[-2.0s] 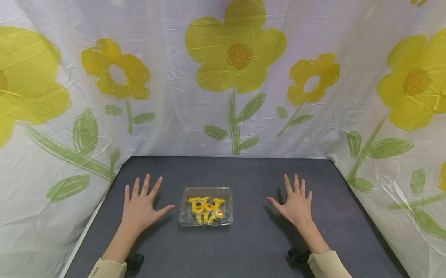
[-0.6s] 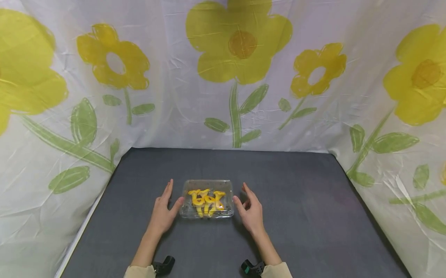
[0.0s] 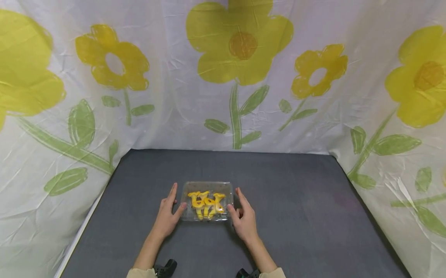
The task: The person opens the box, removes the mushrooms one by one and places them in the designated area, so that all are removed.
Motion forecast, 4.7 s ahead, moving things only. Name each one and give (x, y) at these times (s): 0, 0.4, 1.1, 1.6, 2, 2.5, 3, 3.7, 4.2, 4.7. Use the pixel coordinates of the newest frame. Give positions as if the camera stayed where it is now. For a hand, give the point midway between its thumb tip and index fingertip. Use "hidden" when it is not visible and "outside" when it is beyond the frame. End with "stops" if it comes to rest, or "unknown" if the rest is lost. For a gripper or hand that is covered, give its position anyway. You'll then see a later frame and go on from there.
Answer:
left hand: (178, 193) (183, 196) (188, 201) stops
right hand: (229, 196) (224, 199) (221, 203) (220, 204) (221, 204) (221, 204) (222, 205) (225, 204) (224, 204) (221, 203)

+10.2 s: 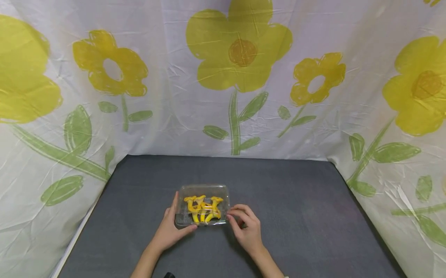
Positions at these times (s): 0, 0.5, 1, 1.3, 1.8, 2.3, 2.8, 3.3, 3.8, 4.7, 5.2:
right hand: (224, 214) (225, 204) (226, 179) (224, 165) (222, 152) (223, 157) (223, 165) (224, 165) (223, 161) (223, 192) (215, 196)

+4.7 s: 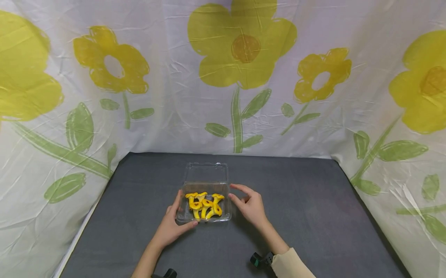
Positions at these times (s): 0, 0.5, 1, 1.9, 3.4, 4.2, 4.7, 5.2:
yellow chanterelle mushroom: (217, 199) (217, 199) (217, 199) (216, 198) (214, 187) (213, 184) (217, 182) (223, 178)
right hand: (225, 190) (217, 194) (213, 194) (214, 196) (213, 184) (212, 181) (216, 179) (222, 175)

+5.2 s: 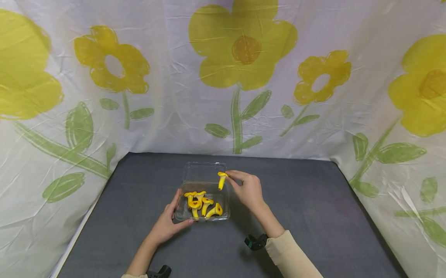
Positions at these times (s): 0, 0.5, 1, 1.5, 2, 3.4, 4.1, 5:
yellow chanterelle mushroom: (222, 179) (235, 174) (245, 174) (246, 180) stops
right hand: (221, 176) (235, 170) (244, 170) (244, 176) (242, 179) (243, 178) (245, 178) (236, 182)

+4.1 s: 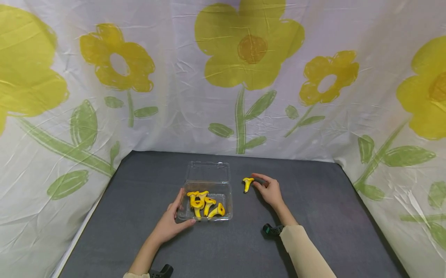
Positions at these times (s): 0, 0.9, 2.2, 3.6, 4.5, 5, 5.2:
yellow chanterelle mushroom: (217, 211) (217, 211) (217, 211) (215, 209) (218, 204) (219, 197) (220, 196)
right hand: (248, 178) (239, 182) (218, 202) (214, 205) (217, 199) (218, 194) (219, 193)

